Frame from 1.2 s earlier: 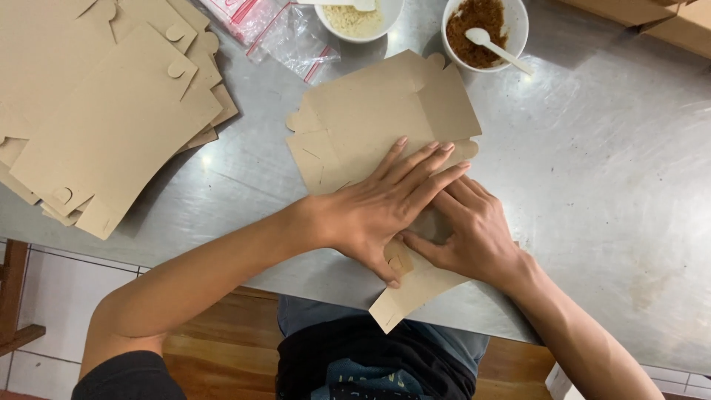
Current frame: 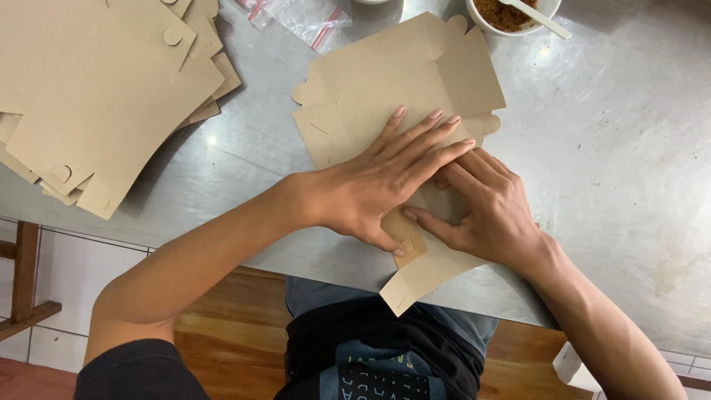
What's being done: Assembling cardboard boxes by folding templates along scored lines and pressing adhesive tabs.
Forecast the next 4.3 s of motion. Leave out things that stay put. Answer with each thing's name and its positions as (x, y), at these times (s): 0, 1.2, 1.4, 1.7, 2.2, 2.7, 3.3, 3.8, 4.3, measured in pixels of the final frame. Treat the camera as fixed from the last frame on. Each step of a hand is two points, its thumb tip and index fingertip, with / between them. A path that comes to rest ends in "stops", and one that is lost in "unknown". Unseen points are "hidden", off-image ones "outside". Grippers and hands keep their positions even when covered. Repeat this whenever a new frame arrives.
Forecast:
brown cardboard box template: (411, 159) (412, 157) (413, 158) (413, 161) (412, 163) (414, 171) (428, 186) (420, 183) (418, 182)
left hand: (405, 262)/(468, 144) (387, 212)/(432, 96) (389, 226)/(444, 112) (398, 246)/(464, 137) (406, 261)/(473, 158) (415, 288)/(385, 250) (423, 207)/(461, 136) (461, 159)/(452, 122) (457, 160)/(451, 123)
right hand: (404, 207)/(429, 178) (406, 208)/(426, 185) (406, 209)/(427, 185) (441, 186)/(435, 173) (490, 174)/(485, 155) (491, 145)/(496, 125) (478, 186)/(472, 181) (473, 167)/(479, 134) (469, 173)/(474, 131)

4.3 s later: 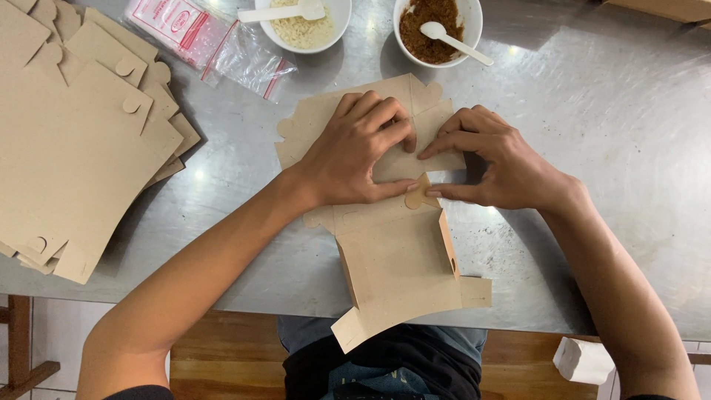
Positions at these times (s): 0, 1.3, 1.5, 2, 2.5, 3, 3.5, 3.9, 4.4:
left hand: (415, 183)/(404, 150) (420, 203)/(424, 136) (416, 202)/(424, 136) (414, 202)/(422, 136) (419, 207)/(426, 134) (419, 208)/(426, 133) (417, 193)/(425, 133) stops
right hand: (427, 195)/(426, 156) (430, 206)/(428, 155) (421, 192)/(424, 150) (420, 184)/(422, 147) (434, 203)/(418, 153) (420, 178)/(421, 148) (435, 205)/(417, 149) (431, 195)/(419, 153) (419, 173)/(420, 149)

